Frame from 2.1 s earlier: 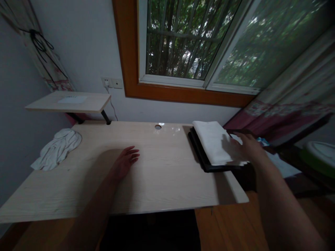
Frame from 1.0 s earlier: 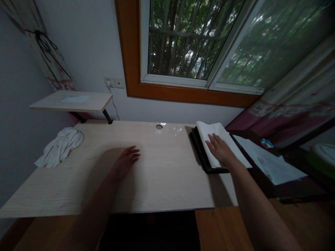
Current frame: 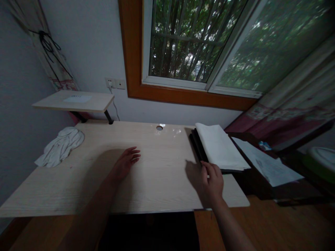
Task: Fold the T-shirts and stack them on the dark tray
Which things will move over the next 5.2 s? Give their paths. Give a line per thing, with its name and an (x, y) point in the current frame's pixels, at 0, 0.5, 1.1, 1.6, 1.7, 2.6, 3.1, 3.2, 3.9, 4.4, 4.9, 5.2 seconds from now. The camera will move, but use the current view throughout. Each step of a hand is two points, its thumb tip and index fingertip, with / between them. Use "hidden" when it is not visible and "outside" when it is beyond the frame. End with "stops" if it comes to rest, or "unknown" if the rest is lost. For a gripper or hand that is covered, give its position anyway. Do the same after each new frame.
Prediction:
white short-sleeved T-shirt: (61, 146) (61, 146) (61, 146) (63, 143) (62, 143) (131, 148) (147, 161) (147, 161) (145, 155) (150, 162) stops
left hand: (133, 155)/(135, 148) (131, 153)/(132, 148) (129, 151)/(130, 147) (79, 145)/(70, 137) (78, 146)/(66, 139) (129, 161)/(134, 152) (130, 162)/(134, 158) (129, 162)/(133, 158) (120, 162)/(122, 160) (127, 162)/(129, 163) (127, 160)/(132, 157) (129, 162)/(135, 151)
right hand: (204, 169)/(200, 163) (175, 163)/(171, 161) (176, 163)/(172, 161) (175, 163)/(171, 161) (175, 163)/(171, 161) (173, 163)/(169, 162) (164, 170)/(163, 157) (159, 172)/(159, 159) (175, 156)/(176, 157) (182, 156)/(180, 154) (137, 186)/(136, 177) (162, 153)/(157, 153)

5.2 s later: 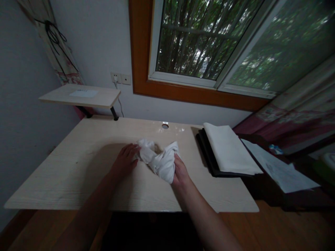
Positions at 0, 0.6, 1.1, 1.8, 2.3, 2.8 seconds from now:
white short-sleeved T-shirt: (160, 161) (161, 161) (147, 159) (159, 156) (156, 158) (160, 156)
left hand: (135, 160)/(141, 149) (125, 153)/(129, 147) (117, 147)/(119, 145) (118, 147)/(119, 148) unknown
right hand: (170, 153)/(164, 152) (188, 144)/(187, 144) (151, 180)/(148, 163) (191, 149)/(192, 148) (189, 156)/(190, 151) (147, 184)/(147, 162)

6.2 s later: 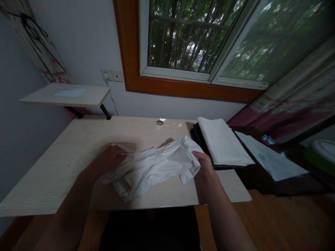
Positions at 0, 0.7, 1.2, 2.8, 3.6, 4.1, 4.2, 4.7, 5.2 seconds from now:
white short-sleeved T-shirt: (153, 166) (144, 174) hidden (144, 147) (146, 147) (147, 172) (148, 170) (147, 172) (142, 175)
left hand: (125, 156)/(126, 155) (96, 159)/(99, 155) (101, 126)/(95, 119) (124, 160)/(126, 158) (123, 168)/(125, 168) (118, 176)/(123, 178) (123, 170)/(127, 169) (125, 171)/(118, 179) (128, 163)/(131, 157)
right hand: (191, 153)/(188, 147) (199, 148)/(194, 147) unknown

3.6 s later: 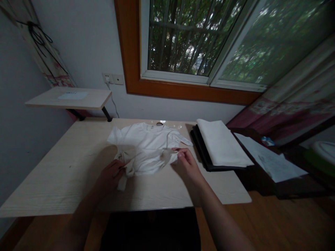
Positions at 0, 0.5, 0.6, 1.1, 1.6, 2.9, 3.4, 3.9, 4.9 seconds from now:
white short-sleeved T-shirt: (147, 149) (148, 173) (148, 171) (147, 174) (143, 177) (128, 176) (126, 177) stops
left hand: (124, 170)/(126, 169) (119, 177)/(123, 179) (123, 171)/(128, 170) (125, 172)/(119, 180) (129, 164)/(132, 159) (109, 164)/(111, 153) (109, 163)/(110, 153) (119, 158)/(125, 149) (136, 152)/(138, 151)
right hand: (179, 154)/(178, 155) (183, 156)/(180, 160) (176, 157)/(174, 159) (175, 161)/(174, 164) (165, 177)/(173, 181) (168, 151)/(172, 142) (151, 166)/(145, 159) (150, 168)/(151, 153) (158, 168)/(151, 152)

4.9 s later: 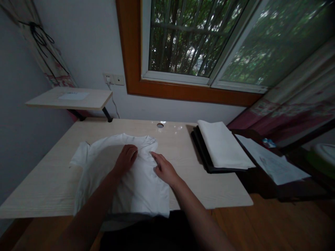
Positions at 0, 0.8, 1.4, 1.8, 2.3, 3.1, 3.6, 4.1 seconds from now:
white short-sleeved T-shirt: (126, 177) (125, 177) (127, 177) (128, 177) (141, 175) (143, 175) (144, 172) (144, 171)
left hand: (136, 153)/(138, 152) (132, 147)/(133, 143) (135, 151)/(137, 143) (135, 149)/(134, 140) (117, 153)/(119, 146) (127, 143)/(127, 139) (130, 137)/(127, 131) (129, 136)/(127, 129)
right hand: (159, 169)/(151, 153) (164, 157)/(165, 158) (182, 159)/(181, 152) (156, 159)/(159, 149) (173, 156)/(173, 147) (167, 147)/(167, 144) (164, 138)/(165, 132) (175, 138)/(173, 133)

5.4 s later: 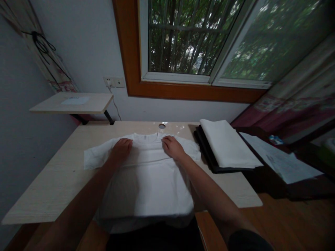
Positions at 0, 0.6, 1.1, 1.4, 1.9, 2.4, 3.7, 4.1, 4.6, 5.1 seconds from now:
white short-sleeved T-shirt: (145, 177) (147, 172) (146, 171) (145, 172) (146, 172) (147, 172) (148, 167) (149, 168) (147, 167) (148, 164)
left hand: (131, 144)/(133, 142) (137, 139)/(135, 131) (135, 136)/(135, 129) (135, 148)/(134, 140) (134, 151)/(133, 142) (135, 151)/(133, 141) (125, 148)/(127, 141) (128, 158)/(130, 151) (133, 151)/(133, 142) (132, 143)/(132, 135)
right hand: (164, 144)/(161, 141) (162, 138)/(161, 132) (162, 137)/(162, 131) (162, 137)/(162, 131) (162, 139)/(161, 132) (169, 155)/(169, 146) (166, 144)/(168, 135) (169, 155)/(168, 146) (166, 151)/(167, 141) (164, 143)/(165, 135)

